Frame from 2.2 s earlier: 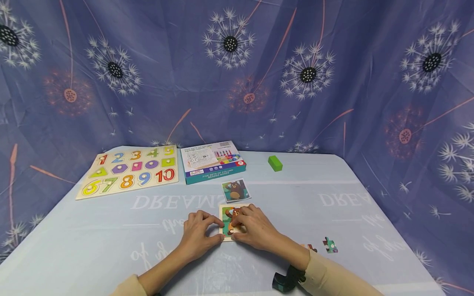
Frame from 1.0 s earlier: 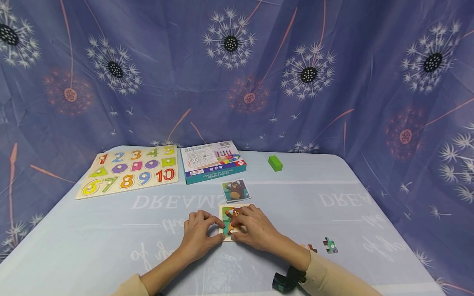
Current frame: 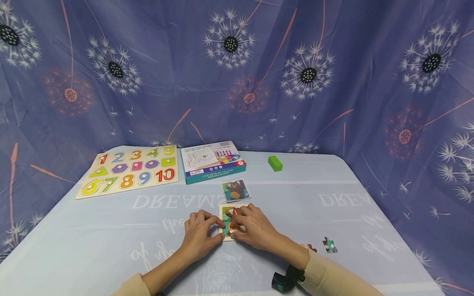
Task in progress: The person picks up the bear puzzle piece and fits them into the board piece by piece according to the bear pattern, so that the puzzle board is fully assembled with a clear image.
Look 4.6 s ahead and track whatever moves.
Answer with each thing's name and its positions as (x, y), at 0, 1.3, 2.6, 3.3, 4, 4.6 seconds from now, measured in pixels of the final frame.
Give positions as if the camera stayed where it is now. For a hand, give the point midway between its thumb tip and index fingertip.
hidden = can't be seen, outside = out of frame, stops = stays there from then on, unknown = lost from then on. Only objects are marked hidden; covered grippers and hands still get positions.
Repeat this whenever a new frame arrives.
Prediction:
orange and brown bear belly puzzle piece: (310, 248) (310, 248) hidden (307, 250) (307, 250) (286, 236)
right hand: (231, 235) (231, 236) (279, 237) (310, 256) (311, 255) (289, 241)

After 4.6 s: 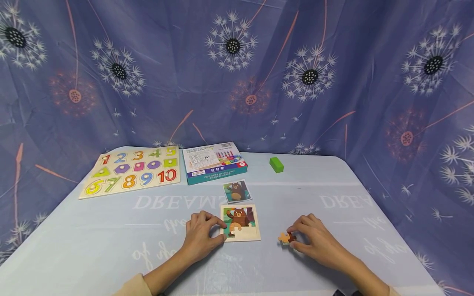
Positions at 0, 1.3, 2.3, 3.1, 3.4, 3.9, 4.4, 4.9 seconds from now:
orange and brown bear belly puzzle piece: (287, 238) (239, 230) stops
left hand: (224, 235) (225, 235) (225, 234) (236, 234) stops
right hand: (290, 242) (242, 235) stops

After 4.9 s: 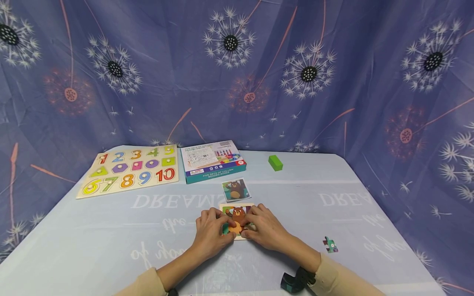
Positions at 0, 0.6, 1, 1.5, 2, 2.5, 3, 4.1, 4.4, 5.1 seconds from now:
teal and brown corner puzzle piece: (330, 244) (330, 244) (330, 244) (330, 244) (330, 244) (330, 244) hidden (330, 245) (330, 245) (287, 232)
right hand: (241, 234) (242, 234) (242, 234) (242, 234) (242, 235) (244, 233) (289, 236) (335, 250) (333, 250) (290, 236)

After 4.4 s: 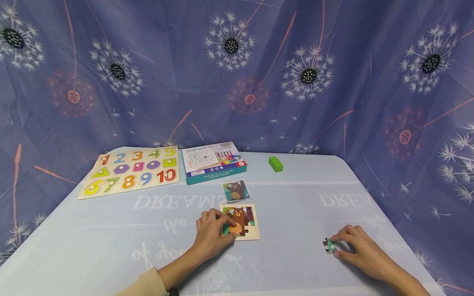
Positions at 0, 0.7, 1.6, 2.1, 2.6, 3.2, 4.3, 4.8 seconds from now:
teal and brown corner puzzle piece: (330, 246) (287, 232) (252, 230) stops
right hand: (333, 250) (290, 236) (254, 234) stops

